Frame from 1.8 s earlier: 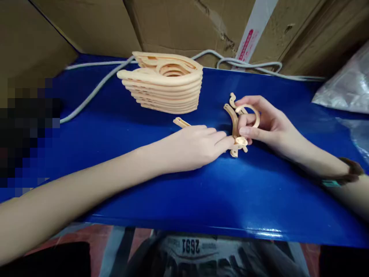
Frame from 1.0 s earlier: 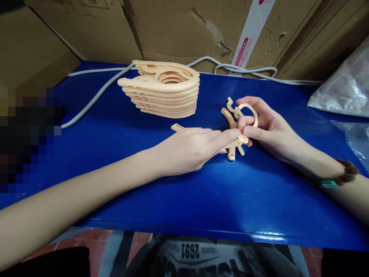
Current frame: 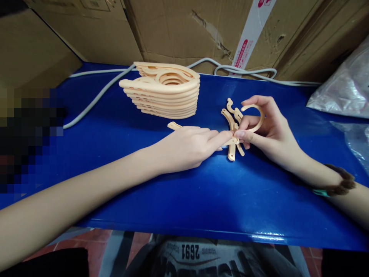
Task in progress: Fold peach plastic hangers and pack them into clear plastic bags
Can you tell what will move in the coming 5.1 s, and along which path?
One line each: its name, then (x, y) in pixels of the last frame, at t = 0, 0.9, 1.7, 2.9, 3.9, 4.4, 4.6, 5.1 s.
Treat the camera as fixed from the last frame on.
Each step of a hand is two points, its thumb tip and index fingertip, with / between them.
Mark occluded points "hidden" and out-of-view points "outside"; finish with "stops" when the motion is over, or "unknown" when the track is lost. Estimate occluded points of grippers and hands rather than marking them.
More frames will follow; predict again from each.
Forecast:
peach plastic hanger hook: (261, 122) (259, 124) (255, 126) (254, 126) (263, 127) (258, 124) stops
peach plastic hanger arm: (203, 136) (203, 137) (201, 137) (198, 139) (199, 140) (198, 140) stops
left hand: (216, 144)/(230, 135) (222, 147)/(228, 138) (221, 147)/(224, 140) (220, 149)/(210, 147) (229, 141)/(223, 146) (229, 137)/(222, 145) (228, 139)/(218, 151) (227, 142)/(220, 150)
right hand: (234, 134)/(245, 108) (233, 137)/(243, 110) (230, 137)/(238, 113) (230, 140)/(235, 114) (231, 140)/(248, 112) (235, 133)/(241, 110) (235, 132)/(241, 109) (233, 136)/(239, 113)

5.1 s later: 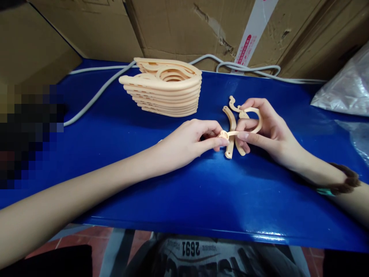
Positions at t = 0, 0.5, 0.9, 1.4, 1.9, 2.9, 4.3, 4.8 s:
left hand: (229, 141)/(222, 149) (230, 147)/(221, 153) (231, 149)/(219, 153) (230, 148)/(222, 150) (229, 150)/(222, 148) (226, 143)/(230, 136) (235, 132)/(223, 147) (234, 134)/(217, 150)
right hand: (236, 135)/(242, 111) (236, 134)/(241, 111) (236, 135)/(241, 112) (234, 135)/(241, 113) (234, 135)/(239, 114) (235, 135)/(239, 113) (238, 129)/(237, 104) (240, 129)/(237, 103)

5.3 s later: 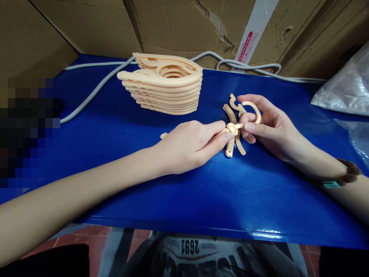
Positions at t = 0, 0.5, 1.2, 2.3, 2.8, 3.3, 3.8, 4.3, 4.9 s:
peach plastic hanger hook: (258, 118) (257, 119) (255, 122) (255, 122) (253, 125) (257, 120) (254, 122) (257, 120) (255, 122)
left hand: (232, 134)/(216, 146) (231, 143)/(218, 149) (229, 147)/(215, 149) (229, 147)/(210, 149) (229, 152)/(214, 149) (229, 144)/(217, 141) (229, 147)/(223, 139) (230, 136)/(225, 132) (229, 137)/(224, 134)
right hand: (242, 126)/(238, 100) (238, 130)/(236, 103) (236, 132)/(234, 106) (236, 133)/(233, 108) (234, 136)/(230, 113) (236, 131)/(235, 106) (235, 136)/(233, 109) (240, 131)/(238, 105) (236, 136)/(235, 110)

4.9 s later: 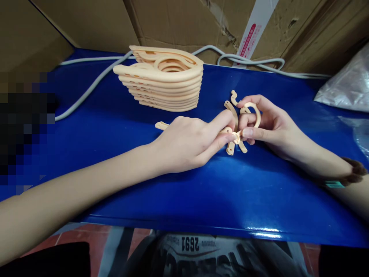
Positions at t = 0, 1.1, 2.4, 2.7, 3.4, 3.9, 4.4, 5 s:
peach plastic hanger hook: (258, 119) (255, 122) (253, 127) (255, 125) (258, 121) (261, 121) (260, 121) (258, 122)
peach plastic hanger arm: (195, 131) (192, 133) (191, 134) (191, 134) (194, 136) (196, 138) stops
peach plastic hanger arm: (236, 122) (236, 122) (236, 122) (224, 122) stops
left hand: (230, 134)/(225, 131) (225, 141)/(214, 137) (219, 143)/(213, 137) (222, 142)/(213, 137) (227, 143)/(218, 143) (231, 146)/(216, 147) (232, 148)/(217, 150) (226, 149)/(215, 146)
right hand: (238, 133)/(238, 107) (232, 139)/(234, 114) (229, 139)/(229, 119) (231, 136)/(234, 117) (235, 140)/(250, 124) (237, 141)/(249, 123) (233, 145)/(258, 130) (232, 150)/(246, 140)

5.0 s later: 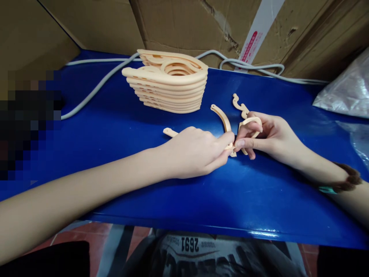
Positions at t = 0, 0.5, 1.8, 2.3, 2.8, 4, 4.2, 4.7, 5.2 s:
peach plastic hanger hook: (259, 125) (259, 126) (261, 124) (268, 115) (264, 118) (257, 129) (267, 116) (267, 109) (267, 110)
peach plastic hanger arm: (198, 142) (197, 141) (199, 141) (199, 136) (200, 140) (196, 132) (200, 133) (209, 135) (207, 137)
left hand: (228, 150)/(217, 147) (229, 152)/(218, 145) (231, 152)/(218, 149) (238, 149)/(222, 140) (237, 154)/(218, 149) (221, 144)/(230, 137) (227, 142)/(236, 135) (238, 129)/(225, 139) (231, 121)/(232, 132)
right hand: (235, 152)/(247, 142) (234, 151)/(253, 143) (236, 152)/(249, 137) (244, 137)/(265, 124) (243, 139)/(262, 124) (234, 148)/(243, 130) (247, 129)/(257, 119) (254, 114)/(246, 97) (253, 115)/(245, 99)

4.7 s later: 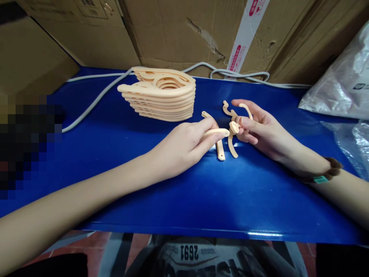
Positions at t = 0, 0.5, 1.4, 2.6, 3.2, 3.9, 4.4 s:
peach plastic hanger hook: (250, 115) (250, 115) (250, 117) (249, 117) (256, 123) (249, 116) (235, 107)
peach plastic hanger arm: (199, 140) (198, 142) (196, 142) (205, 137) (197, 134) (187, 140) (194, 140)
left hand: (224, 134)/(214, 143) (219, 126)/(221, 136) (221, 128)/(215, 144) (231, 147)/(239, 136) (224, 143)/(225, 141) (217, 140)/(219, 137) (226, 137)/(217, 139)
right hand: (238, 120)/(231, 104) (237, 120)/(231, 106) (235, 124)/(229, 107) (238, 135)/(233, 118) (233, 138)/(234, 122) (254, 114)/(242, 113) (239, 138)/(236, 140)

